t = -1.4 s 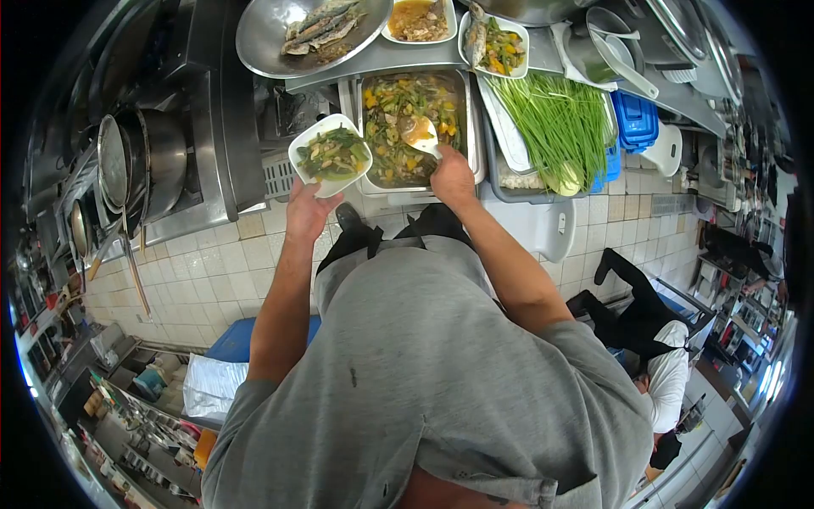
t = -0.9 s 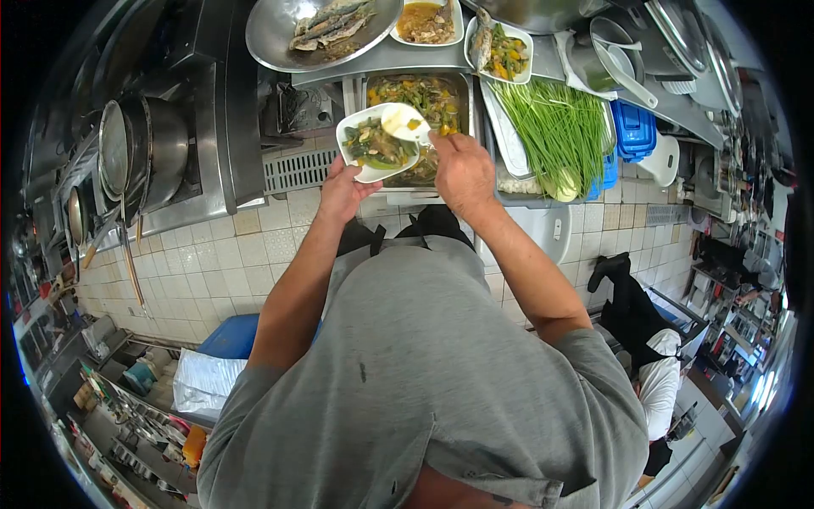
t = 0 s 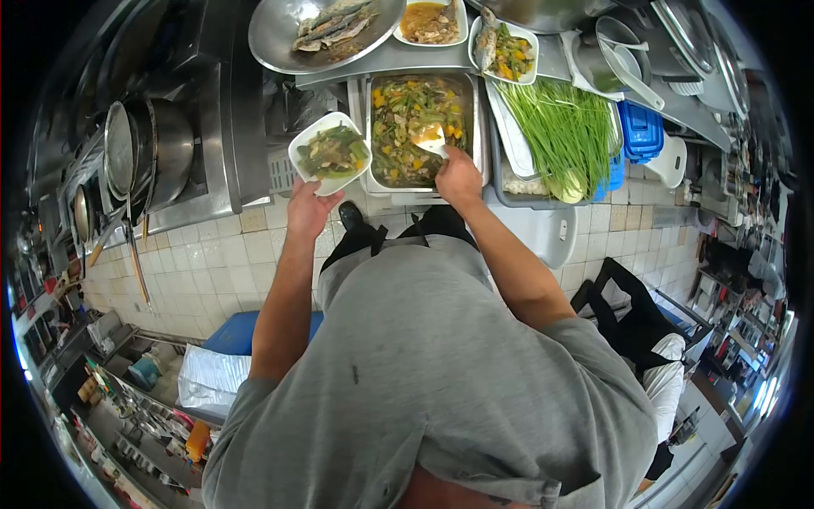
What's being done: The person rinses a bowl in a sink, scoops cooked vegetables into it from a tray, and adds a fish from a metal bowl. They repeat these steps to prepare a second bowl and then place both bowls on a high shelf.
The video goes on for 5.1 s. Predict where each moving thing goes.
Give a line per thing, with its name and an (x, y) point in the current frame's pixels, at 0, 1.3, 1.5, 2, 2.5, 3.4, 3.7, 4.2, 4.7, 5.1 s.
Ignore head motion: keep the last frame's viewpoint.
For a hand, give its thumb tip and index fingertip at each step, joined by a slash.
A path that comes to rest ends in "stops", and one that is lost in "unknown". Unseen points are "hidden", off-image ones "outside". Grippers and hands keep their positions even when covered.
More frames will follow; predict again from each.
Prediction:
white square bowl: (329, 153) (341, 144) (343, 148) (396, 143) (319, 171) (262, 235) (271, 215) (270, 202) (269, 189) (273, 179)
white plastic serving spoon: (432, 140) (439, 145) (438, 140) (435, 118) (444, 147) (447, 155) stops
fried whole fish: (336, 29) (336, 29) (336, 29) (336, 29) (336, 29) (336, 29) (336, 29) (334, 30) (242, 74) (250, 186)
left hand: (318, 178)/(316, 160) (327, 171)/(326, 152) (328, 173)/(327, 155) (374, 160)/(375, 142) (310, 199)/(306, 177) (263, 262)/(255, 243) (269, 244)/(264, 224) (266, 233)/(262, 213) (265, 223)/(261, 203) (265, 209)/(264, 185)
right hand: (446, 161)/(448, 147) (447, 162)/(451, 154) (456, 162)/(455, 152) (468, 152)/(460, 133) (450, 141)/(451, 139) (339, 1)/outside outside (343, 15)/(348, 5) (262, 84)/(271, 65) (263, 187)/(266, 162)

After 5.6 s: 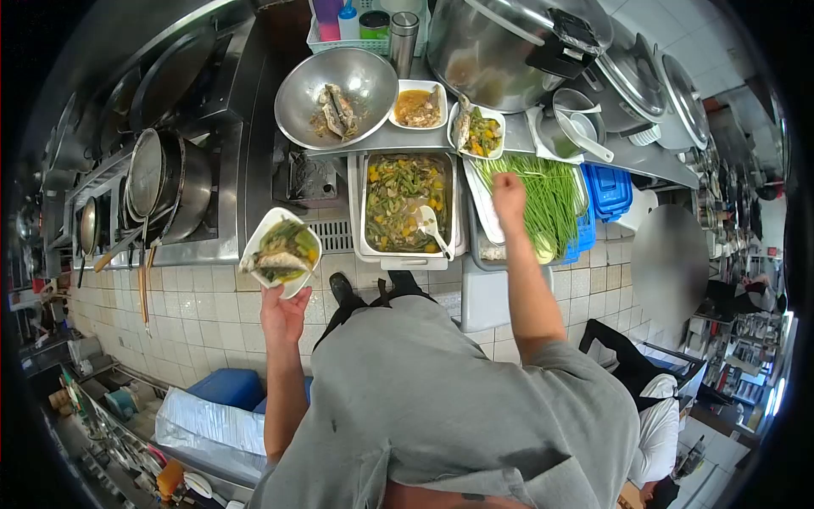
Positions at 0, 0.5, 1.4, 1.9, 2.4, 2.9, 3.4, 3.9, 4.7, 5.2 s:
white square bowl: (282, 252) (247, 315) (149, 406) (123, 418) (90, 401) (70, 387) (62, 388) (58, 389) (57, 391) hidden
white square bowl with vegetables and fish: (477, 131) (485, 135) (92, 282) (54, 330) (55, 323) (46, 324) (44, 325) (43, 339) (48, 362) (49, 376)
fried whole fish: (276, 262) (243, 327) (147, 414) (123, 423) (89, 406) (69, 390) (61, 390) (57, 390) (55, 391) hidden
left hand: (280, 283)/(276, 265) (245, 344)/(245, 333) (153, 426)/(151, 418) (124, 427)/(126, 425) (90, 409)/(91, 407) (69, 390)/(71, 389) (61, 390)/(62, 389) stops
right hand: (488, 172)/(486, 176) (498, 154)/(500, 157) (96, 273)/(99, 266) (51, 319)/(53, 322) (53, 313)/(55, 316) (44, 315)/(46, 318) (42, 318)/(44, 320) (41, 331)/(42, 333) (45, 356)/(47, 357) (47, 371)/(48, 372)

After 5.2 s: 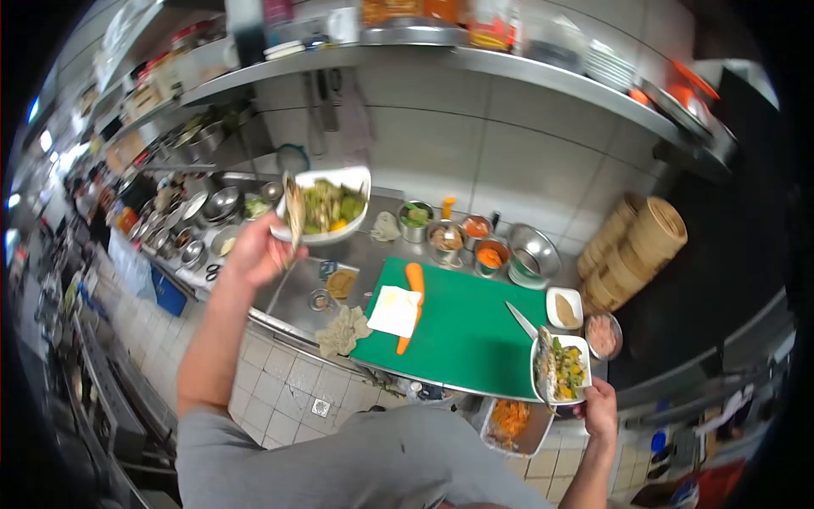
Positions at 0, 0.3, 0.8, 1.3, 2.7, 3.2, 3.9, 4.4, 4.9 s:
white square bowl: (323, 205) (245, 87) (282, 41) (291, 43) stops
white square bowl with vegetables and fish: (562, 368) (553, 336) (511, 300) (556, 353) (615, 392) (616, 393) (592, 363) (478, 324) (430, 251)
fried whole fish: (294, 214) (219, 91) (263, 36) (273, 36) stops
left hand: (278, 214)/(298, 213) (212, 94)/(223, 95) (257, 41)/(266, 43) (278, 51)/(276, 53) (574, 59)/(560, 12) (558, 54)/(544, 21) (233, 52)/(223, 53) (253, 48)/(244, 46) (257, 55)/(259, 46)
right hand: (586, 386)/(576, 383) (584, 352)/(571, 350) (552, 327)/(537, 322) (586, 382)/(574, 380) (634, 416)/(624, 412) (633, 418)/(623, 415) (619, 392)/(605, 386) (504, 362)/(492, 352) (454, 285)/(450, 276)

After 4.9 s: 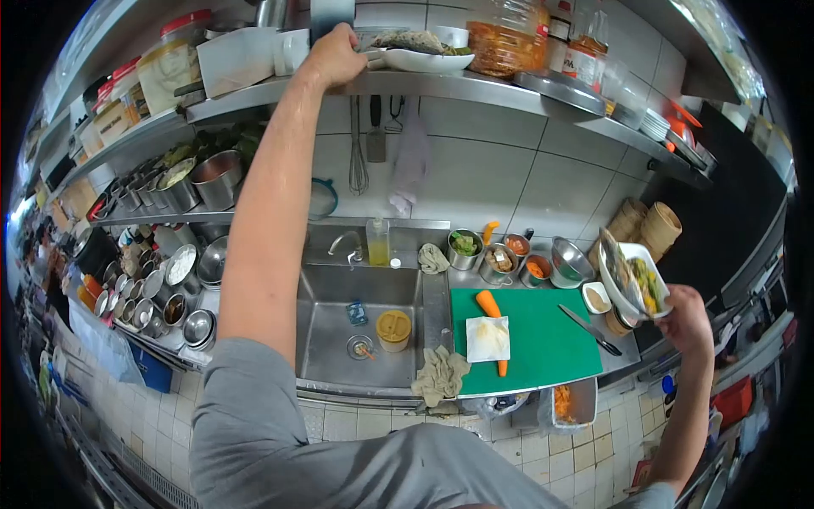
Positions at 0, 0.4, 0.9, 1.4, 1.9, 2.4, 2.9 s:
white square bowl: (427, 56) (427, 56) (416, 55) (381, 54) (382, 54) (377, 54) hidden
white square bowl with vegetables and fish: (635, 281) (623, 247) (600, 148) (499, 58) (473, 62) (489, 64) (490, 65)
fried whole fish: (407, 41) (407, 41) (399, 39) (360, 39) (362, 39) (358, 40) hidden
left hand: (367, 58)/(360, 47) (362, 42)/(362, 37) (394, 54)/(373, 49) (351, 53)/(339, 49) (350, 56)/(339, 47) (329, 43)/(328, 33) (450, 20)/(464, 24)
right hand: (668, 296)/(656, 293) (666, 258)/(657, 258) (650, 157)/(646, 168) (535, 53)/(531, 66) (517, 56)/(510, 58) (529, 54)/(524, 57) (524, 53)/(526, 62)

